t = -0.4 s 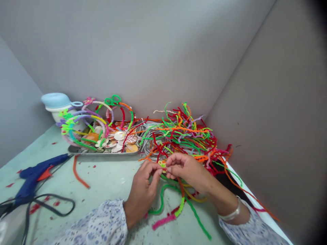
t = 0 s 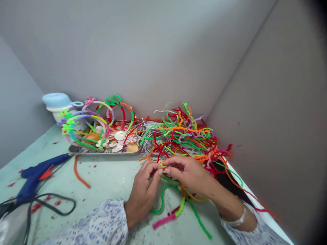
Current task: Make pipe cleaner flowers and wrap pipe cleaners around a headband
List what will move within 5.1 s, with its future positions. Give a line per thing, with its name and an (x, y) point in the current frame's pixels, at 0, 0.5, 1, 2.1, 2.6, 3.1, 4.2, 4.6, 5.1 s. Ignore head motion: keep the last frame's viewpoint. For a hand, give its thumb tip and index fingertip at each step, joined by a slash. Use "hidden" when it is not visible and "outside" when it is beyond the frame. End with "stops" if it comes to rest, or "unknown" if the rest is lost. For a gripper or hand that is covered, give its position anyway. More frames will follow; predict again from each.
left hand: (161, 170)/(165, 172) (163, 170)/(166, 173) (161, 175)/(162, 179) (161, 170)/(162, 175) (162, 171)/(163, 176) (161, 170)/(163, 175) (161, 174)/(162, 179) (163, 173)/(162, 179) (164, 171)/(165, 178)
right hand: (167, 170)/(162, 168) (166, 167)/(164, 170) (170, 174)/(167, 179) (172, 175)/(167, 177) (169, 171)/(165, 171) (168, 171)/(164, 172) (170, 172)/(165, 175) (168, 174)/(165, 177) (170, 171)/(165, 173)

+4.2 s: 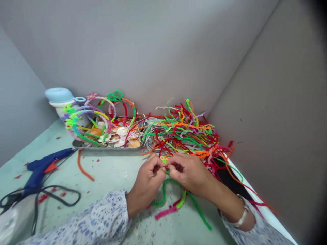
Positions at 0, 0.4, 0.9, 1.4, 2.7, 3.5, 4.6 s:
left hand: (163, 168)/(164, 173) (165, 167)/(164, 173) (167, 165)/(167, 172) (164, 158)/(166, 167) (164, 165)/(165, 170) (163, 165)/(166, 169) (162, 168)/(162, 170)
right hand: (172, 166)/(167, 169) (171, 168)/(167, 171) (172, 165)/(168, 167) (173, 161)/(168, 162) (172, 166)/(166, 168) (172, 165)/(170, 169) (167, 170)/(169, 174)

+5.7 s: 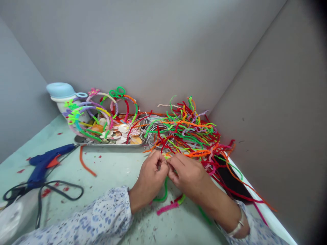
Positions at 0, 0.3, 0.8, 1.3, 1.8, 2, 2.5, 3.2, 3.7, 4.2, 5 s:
multicolored pipe cleaner headband with lime flower: (167, 158) (167, 158) (167, 161) (170, 161) (168, 158) (168, 161) (167, 160) (168, 160) (168, 160) (170, 162) (171, 166)
yellow-handled scissors: hidden hidden (193, 185) (193, 185) (193, 183) (193, 182) (193, 180) (195, 180) (210, 181) (231, 186) (196, 180)
left hand: (164, 163)/(165, 168) (165, 164)/(164, 168) (162, 152)/(162, 157) (170, 157)/(172, 160) (166, 164)/(166, 167) (164, 160)/(165, 162) (162, 151)/(162, 156) (162, 155)/(162, 159) (161, 155)/(162, 158) (161, 153)/(161, 157) (171, 164)/(172, 167)
right hand: (171, 165)/(170, 169) (169, 167)/(170, 169) (182, 159)/(179, 161) (175, 157)/(170, 156) (172, 163)/(170, 166) (175, 161)/(171, 163) (203, 175)/(199, 180) (204, 179)/(198, 176) (216, 179)/(201, 172) (228, 192)/(213, 181) (189, 186)/(184, 164)

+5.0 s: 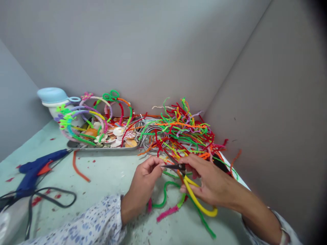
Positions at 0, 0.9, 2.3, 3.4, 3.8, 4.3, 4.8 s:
yellow-handled scissors: (188, 181) (185, 183) (203, 178) (202, 191) (202, 200) stops
left hand: (164, 166)/(165, 169) (166, 171)/(168, 173) (163, 162)/(163, 166) (170, 172)/(176, 172) (158, 159)/(162, 161) (156, 172)/(152, 172) (164, 168)/(165, 169)
right hand: (182, 187)/(177, 165) (181, 189)/(172, 166) (207, 177)/(196, 169) (177, 173)/(172, 172) (181, 165)/(178, 166) (168, 165)/(164, 165) (170, 162)/(168, 162)

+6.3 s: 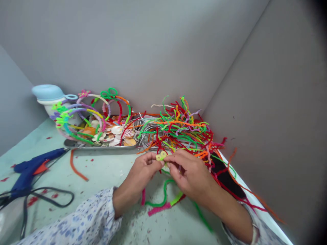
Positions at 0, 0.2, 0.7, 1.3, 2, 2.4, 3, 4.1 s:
left hand: (164, 162)/(162, 164) (164, 162)/(163, 164) (167, 163)/(164, 165) (167, 165)/(166, 166) (167, 164)/(166, 165) (166, 163)/(166, 165) (166, 162)/(165, 165) (167, 168)/(165, 171)
right hand: (172, 165)/(162, 162) (174, 159)/(168, 155) (170, 162)/(166, 159) (169, 161)/(166, 160) (169, 164)/(165, 160) (169, 163)/(165, 159) (169, 162)/(164, 159) (171, 165)/(166, 167)

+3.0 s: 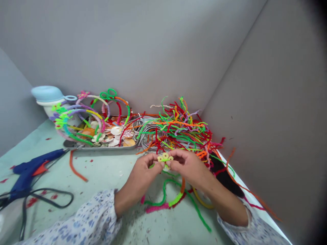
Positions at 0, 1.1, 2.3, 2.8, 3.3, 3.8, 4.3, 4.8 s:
left hand: (165, 162)/(164, 165) (166, 168)/(164, 171) (166, 165)/(162, 168) (169, 165)/(164, 169) (159, 151)/(157, 162) (160, 153)/(158, 164) (160, 160)/(159, 163) (160, 160)/(158, 164)
right hand: (168, 162)/(163, 159) (170, 165)/(165, 166) (178, 158)/(173, 157) (174, 161)/(172, 162) (169, 159)/(166, 159) (171, 159)/(167, 157) (172, 165)/(165, 166) (173, 165)/(162, 162)

